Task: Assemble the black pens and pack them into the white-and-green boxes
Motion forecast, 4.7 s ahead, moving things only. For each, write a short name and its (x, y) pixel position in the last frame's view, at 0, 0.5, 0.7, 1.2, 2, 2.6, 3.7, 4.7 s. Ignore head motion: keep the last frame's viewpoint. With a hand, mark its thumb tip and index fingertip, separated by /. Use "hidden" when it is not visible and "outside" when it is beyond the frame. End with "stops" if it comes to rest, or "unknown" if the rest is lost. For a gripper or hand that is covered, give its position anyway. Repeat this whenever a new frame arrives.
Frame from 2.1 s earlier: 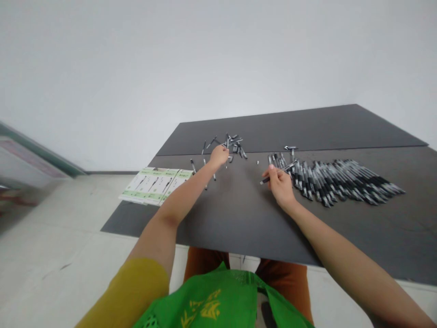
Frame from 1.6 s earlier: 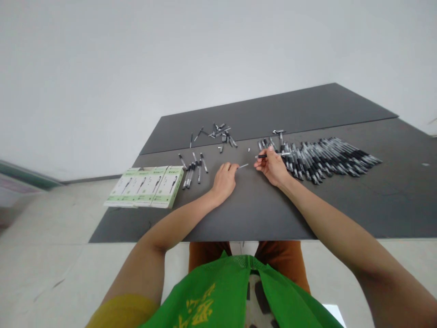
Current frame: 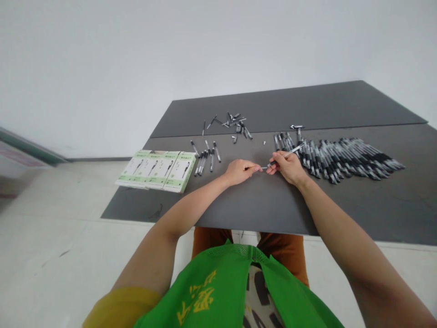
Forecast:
clear pen barrel with black grip: (285, 156) (282, 159) (277, 160) (283, 154) (298, 146) (299, 146) (277, 157) (290, 157)
small silver pen tip: (264, 142) (264, 142) (264, 142) (264, 142) (264, 142) hidden (263, 170) (271, 162)
left hand: (258, 167)/(260, 170) (255, 165)/(258, 170) (252, 167)/(257, 170) (255, 162)/(249, 147) (255, 150)/(258, 145) (259, 151)/(258, 150) (265, 178)/(259, 163) (267, 160)/(257, 139)
right hand: (272, 154)/(271, 161) (265, 161)/(267, 163) (260, 167)/(262, 165) (275, 147)/(272, 153) (306, 134)/(296, 144) (306, 134)/(293, 146) (263, 163)/(267, 167) (272, 156)/(274, 160)

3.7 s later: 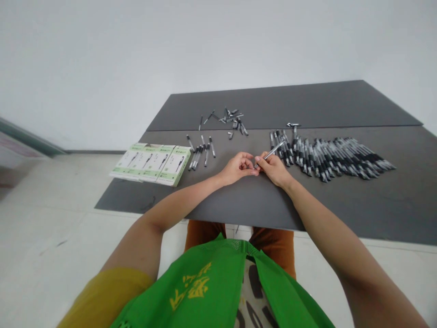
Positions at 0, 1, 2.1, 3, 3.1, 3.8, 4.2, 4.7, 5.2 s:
clear pen barrel with black grip: (270, 153) (282, 153) (285, 156) (282, 153) (282, 152) (282, 156) (283, 159) (283, 157) (276, 159)
small silver pen tip: (255, 166) (263, 158) hidden (263, 161) (263, 160) (261, 161) stops
left hand: (257, 173)/(253, 158) (260, 156)/(252, 135) (265, 155)/(262, 159) (262, 163)/(261, 163) (262, 163)/(261, 161) (260, 161)/(259, 155) (259, 163)/(261, 166) (259, 163)/(261, 163) (259, 162)/(261, 162)
right hand: (256, 158)/(260, 163) (264, 151)/(267, 156) (273, 144)/(269, 160) (275, 146)/(266, 161) (275, 146)/(266, 162) (270, 148)/(270, 160) (288, 148)/(266, 161) (280, 147)/(269, 160) (269, 149)/(267, 160)

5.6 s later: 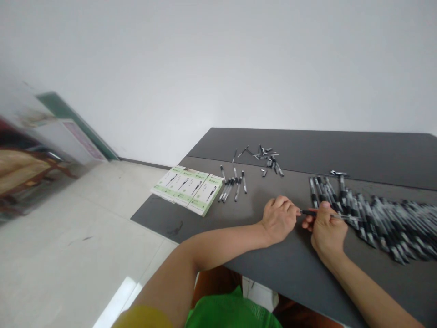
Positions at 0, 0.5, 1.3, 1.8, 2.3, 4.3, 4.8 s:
clear pen barrel with black grip: (326, 215) (324, 211) (321, 206) (323, 206) (329, 210) (304, 196) (297, 192)
small silver pen tip: (299, 211) (299, 208) (293, 207) (293, 205) (303, 214) hidden hidden
clear and black pen cap: hidden hidden hidden (269, 164) (295, 215) hidden hidden
left hand: (301, 214)/(296, 212) (300, 210)/(298, 207) (268, 160)/(267, 162) (272, 164)/(269, 165) (300, 210)/(295, 223) (269, 195)/(277, 194) (273, 200)/(281, 202)
right hand: (323, 201)/(311, 212) (317, 199)/(311, 208) (312, 196)/(307, 206) (315, 196)/(305, 203) (326, 196)/(314, 209) (287, 185)/(304, 189) (285, 176)/(299, 180)

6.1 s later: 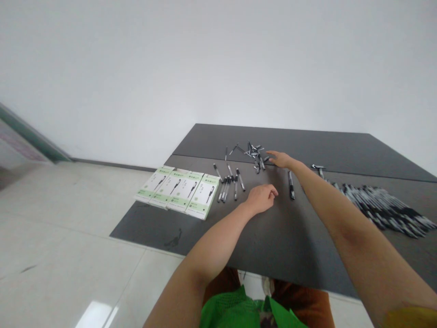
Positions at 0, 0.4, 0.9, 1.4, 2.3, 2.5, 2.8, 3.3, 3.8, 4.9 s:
clear and black pen cap: (267, 159) (271, 156) hidden hidden hidden hidden (261, 180) (267, 184) stops
clear pen barrel with black grip: (321, 174) (321, 174) (321, 174) (321, 174) (311, 167) (297, 162) (268, 162) (273, 164) (292, 186) hidden
left hand: (271, 195)/(277, 196) (270, 192)/(277, 193) (277, 185)/(277, 183) (264, 182)/(273, 178) (264, 184)/(266, 184) (265, 184)/(267, 184) (267, 179)/(270, 177) (263, 180)/(260, 175) (250, 177)/(250, 177) (243, 161)/(245, 152)
right hand: (270, 160)/(268, 155) (272, 158)/(273, 160) (275, 180)/(279, 194) (284, 176)/(289, 187) (307, 166)/(307, 164) (293, 161)/(292, 161) (269, 162)/(267, 159) (274, 162)/(273, 161) (283, 188)/(280, 183) unknown

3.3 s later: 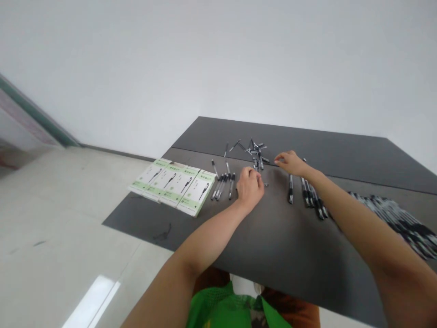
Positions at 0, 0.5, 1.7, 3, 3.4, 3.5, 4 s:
clear pen barrel with black grip: (274, 164) (291, 190) hidden (321, 207) (338, 216) (330, 218) (319, 234)
thin ink refill: (226, 149) (226, 149) hidden hidden (233, 137) (248, 137) (287, 206)
left hand: (261, 180)/(259, 175) (247, 176)/(248, 176) (241, 159)/(244, 149) (235, 151)/(231, 149) (242, 145)/(238, 145) (250, 147)/(248, 148) (290, 196)/(282, 199)
right hand: (275, 161)/(275, 160) (282, 190)/(278, 185) unknown

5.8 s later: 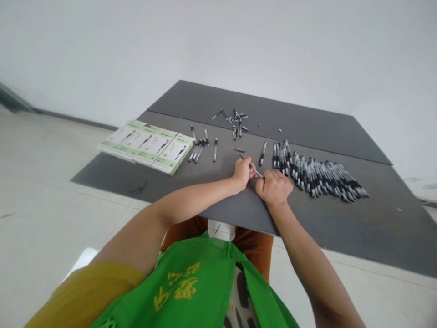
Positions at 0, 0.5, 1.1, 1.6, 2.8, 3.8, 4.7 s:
thin ink refill: (251, 166) (252, 165) (251, 166) (257, 164) (254, 165) (265, 165) (282, 165)
left hand: (252, 159)/(251, 163) (250, 157)/(255, 162) (249, 156)/(253, 165) (259, 154)/(258, 164) (255, 154)/(257, 165) (275, 170)/(263, 141) (273, 168)/(277, 162)
right hand: (263, 178)/(264, 182) (265, 178)/(266, 181) (262, 178)/(264, 182) (262, 178)/(264, 182) (264, 178)/(266, 182) (274, 182)/(278, 170) unknown

